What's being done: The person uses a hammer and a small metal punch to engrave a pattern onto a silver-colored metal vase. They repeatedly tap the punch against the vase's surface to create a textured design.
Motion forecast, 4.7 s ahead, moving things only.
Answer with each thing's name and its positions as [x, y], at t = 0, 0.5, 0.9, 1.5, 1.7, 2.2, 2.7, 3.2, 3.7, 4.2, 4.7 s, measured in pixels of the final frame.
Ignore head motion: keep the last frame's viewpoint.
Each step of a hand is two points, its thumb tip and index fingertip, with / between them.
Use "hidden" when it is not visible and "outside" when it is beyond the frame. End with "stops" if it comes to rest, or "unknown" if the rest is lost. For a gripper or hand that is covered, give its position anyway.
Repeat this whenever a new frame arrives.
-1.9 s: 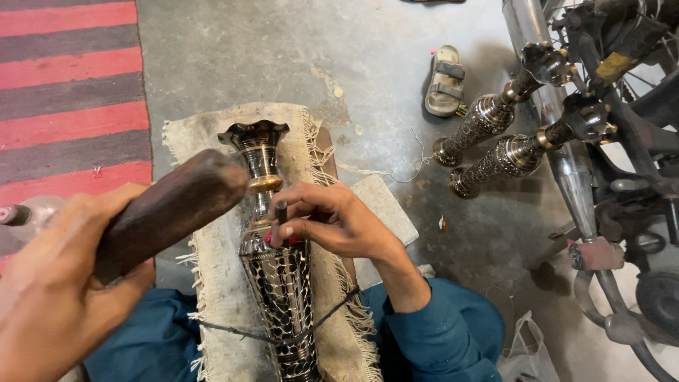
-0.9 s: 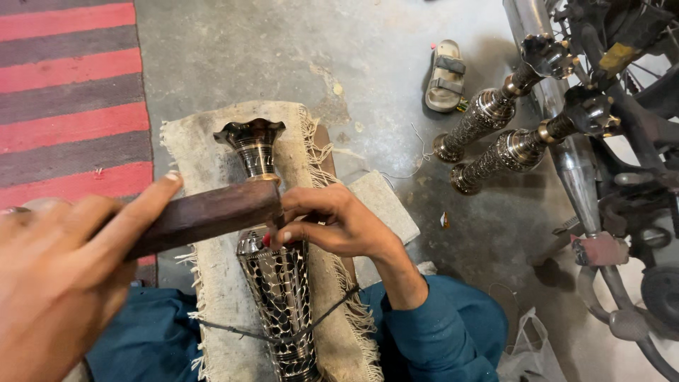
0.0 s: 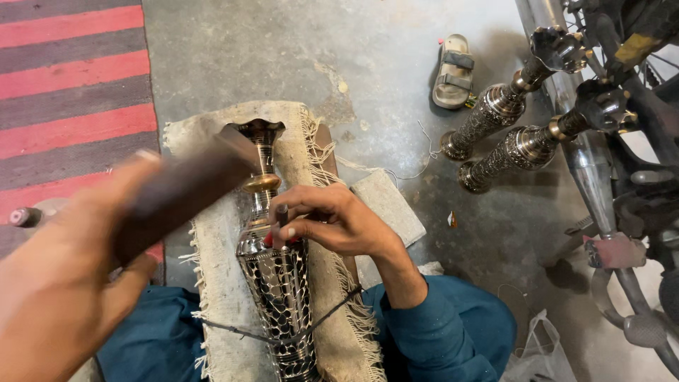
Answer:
dark wooden mallet stick: [149, 214] [160, 220] [159, 219] [165, 209] [173, 211] [166, 271] [182, 301] [182, 301] [202, 292] [213, 300] [167, 257]
small metal punch: [281, 218] [285, 218] [291, 218] [292, 223] [294, 222] [410, 210] [437, 277] [423, 265] [294, 204] [268, 213] [264, 213]
engraved metal vase: [274, 265] [274, 265] [274, 265] [274, 265] [274, 265] [274, 265] [280, 258] [296, 251] [278, 268] stops
left hand: [151, 262]/[144, 161] [145, 255]/[169, 172] [149, 248]/[168, 164] [139, 225]/[188, 158] [143, 228]/[194, 158] [183, 297]/[168, 240] [375, 351]/[390, 344] [380, 372]/[379, 374] [228, 296]/[213, 260] [250, 317]/[235, 283] [210, 279]/[175, 218]
right hand: [286, 234]/[271, 212] [287, 232]/[275, 220] [292, 237]/[280, 224] [294, 236]/[281, 224] [295, 239]/[288, 228] [411, 214]/[408, 206] [436, 281]/[436, 267] [418, 270]/[420, 255] [296, 220]/[289, 192] [274, 229]/[261, 199] [275, 227]/[257, 201]

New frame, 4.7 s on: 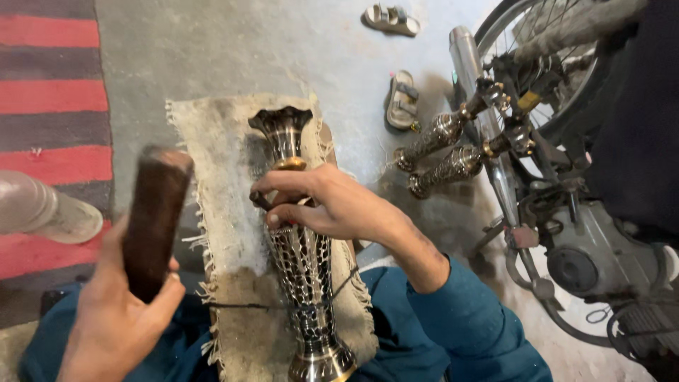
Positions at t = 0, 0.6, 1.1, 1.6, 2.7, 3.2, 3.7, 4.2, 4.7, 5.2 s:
dark wooden mallet stick: [151, 244] [169, 234] [167, 234] [169, 229] [134, 226] [166, 226] [164, 223] [153, 219] [132, 218] [117, 216]
left hand: [177, 276]/[138, 208] [162, 270]/[140, 191] [153, 273]/[133, 197] [153, 269]/[149, 188] [142, 271]/[131, 187] [139, 266]/[129, 180] [133, 257]/[139, 178] [135, 261]/[114, 174] [120, 258]/[101, 165] [130, 251]/[99, 157]
right hand: [273, 215]/[253, 190] [264, 222]/[257, 202] [263, 223]/[259, 208] [267, 218]/[263, 199] [264, 217]/[243, 192] [266, 218]/[255, 201] [273, 215]/[255, 199] [269, 226]/[250, 202] [269, 227]/[253, 199] [273, 227]/[255, 199]

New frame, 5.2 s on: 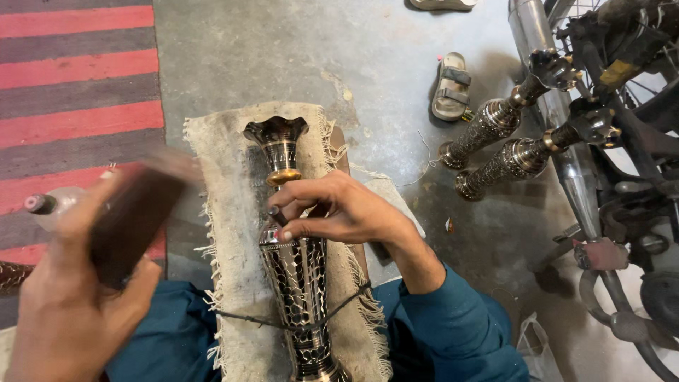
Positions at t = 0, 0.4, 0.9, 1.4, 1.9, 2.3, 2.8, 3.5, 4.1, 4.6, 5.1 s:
dark wooden mallet stick: [127, 231] [168, 232] [140, 226] [117, 235] [124, 230] [144, 232] [147, 221] [159, 223] [199, 296] stops
small metal punch: [278, 218] [279, 218] [277, 219] [278, 220] [279, 220] [283, 220] [291, 221] [305, 214] [390, 240] [422, 256] [305, 200]
engraved metal vase: [294, 258] [294, 258] [294, 258] [294, 258] [294, 258] [294, 258] [294, 258] [294, 258] [294, 258] [315, 244] [307, 257]
left hand: [158, 257]/[124, 175] [152, 264]/[150, 189] [151, 257]/[130, 177] [147, 262]/[130, 172] [141, 270]/[152, 185] [150, 263]/[145, 175] [153, 254]/[156, 165] [129, 252]/[164, 187] [248, 305]/[235, 256] [385, 358]/[385, 358] [277, 300]/[264, 275]
right hand: [289, 236]/[271, 207] [285, 237]/[265, 210] [288, 238]/[267, 207] [285, 242]/[267, 212] [287, 242]/[270, 213] [288, 241]/[272, 218] [297, 241]/[282, 220] [308, 229]/[299, 211] [388, 242]/[387, 230] [420, 256]/[421, 245] [307, 219]/[301, 197]

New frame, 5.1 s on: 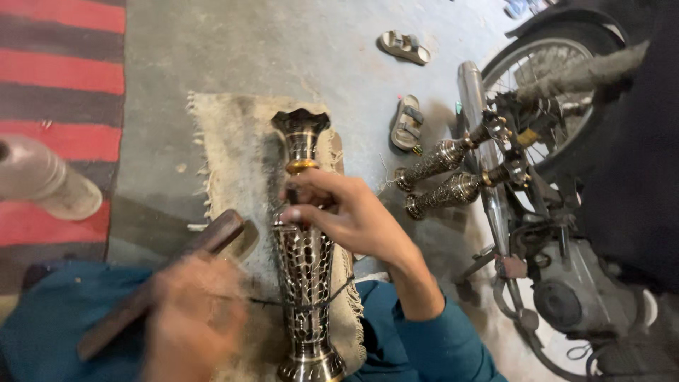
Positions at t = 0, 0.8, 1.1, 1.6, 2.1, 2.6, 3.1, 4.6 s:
dark wooden mallet stick: [159, 286] [172, 256] [173, 232] [166, 219] [169, 222] [189, 227] [181, 225] [171, 209]
small metal punch: [292, 197] [277, 196] [274, 197] [274, 197] [276, 198] stops
left hand: [233, 299]/[225, 271] [195, 285]/[156, 238] [183, 274]/[152, 203] [180, 254]/[148, 180] [182, 256]/[147, 179] [178, 267]/[176, 187] [171, 262]/[174, 180] [168, 251]/[136, 162]
right hand: [292, 216]/[288, 194] [282, 208]/[272, 186] [282, 209]/[269, 186] [281, 214]/[277, 194] [280, 215]/[272, 191] [281, 217]/[284, 196] [281, 216]/[285, 198] [287, 211]/[271, 185]

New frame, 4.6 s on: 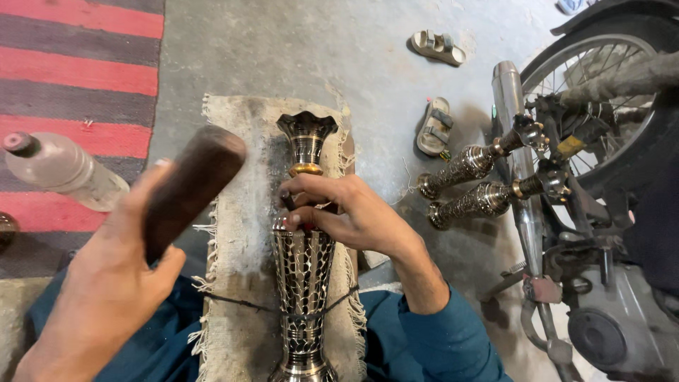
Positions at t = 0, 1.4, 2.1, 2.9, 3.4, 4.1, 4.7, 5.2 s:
dark wooden mallet stick: [178, 207] [181, 218] [188, 219] [184, 210] [178, 202] [169, 194] [180, 202] [181, 200]
left hand: [180, 247]/[152, 160] [159, 256]/[182, 171] [159, 253]/[192, 174] [159, 243]/[185, 162] [165, 237]/[169, 151] [162, 229]/[157, 139] [143, 234]/[197, 159] [146, 229]/[200, 153]
right hand: [297, 214]/[281, 187] [293, 219]/[287, 192] [296, 218]/[284, 195] [295, 220]/[284, 195] [295, 221]/[285, 197] [289, 226]/[282, 201] [288, 225]/[280, 206] [289, 225]/[278, 208]

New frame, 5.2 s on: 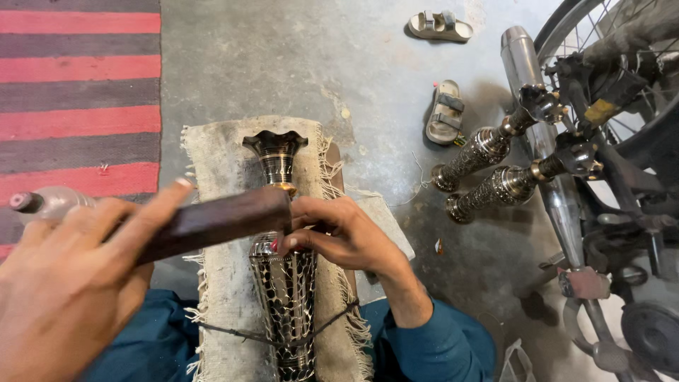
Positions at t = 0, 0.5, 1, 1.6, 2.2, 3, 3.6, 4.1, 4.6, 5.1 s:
dark wooden mallet stick: [175, 231] [170, 229] [172, 225] [176, 224] [172, 215] [173, 215] [185, 206] [120, 249] [190, 278] [198, 278]
small metal punch: [286, 230] [287, 229] [288, 226] [291, 233] [293, 228] [290, 232] [294, 232] [383, 213] [391, 297] [372, 286]
left hand: [149, 263]/[183, 185] [147, 266]/[180, 180] [147, 263]/[176, 177] [142, 253]/[185, 173] [156, 251]/[170, 157] [135, 238]/[187, 170] [148, 226]/[200, 163] [119, 291]/[109, 217] [201, 295]/[198, 240] [283, 290]/[282, 268]
right hand: [285, 242]/[272, 226] [289, 242]/[275, 225] [290, 243]/[280, 228] [291, 242]/[279, 228] [290, 243]/[282, 225] [289, 242]/[278, 229] [291, 243]/[281, 227] [383, 215]/[380, 206] [391, 298]/[389, 291] [368, 276]/[363, 263]

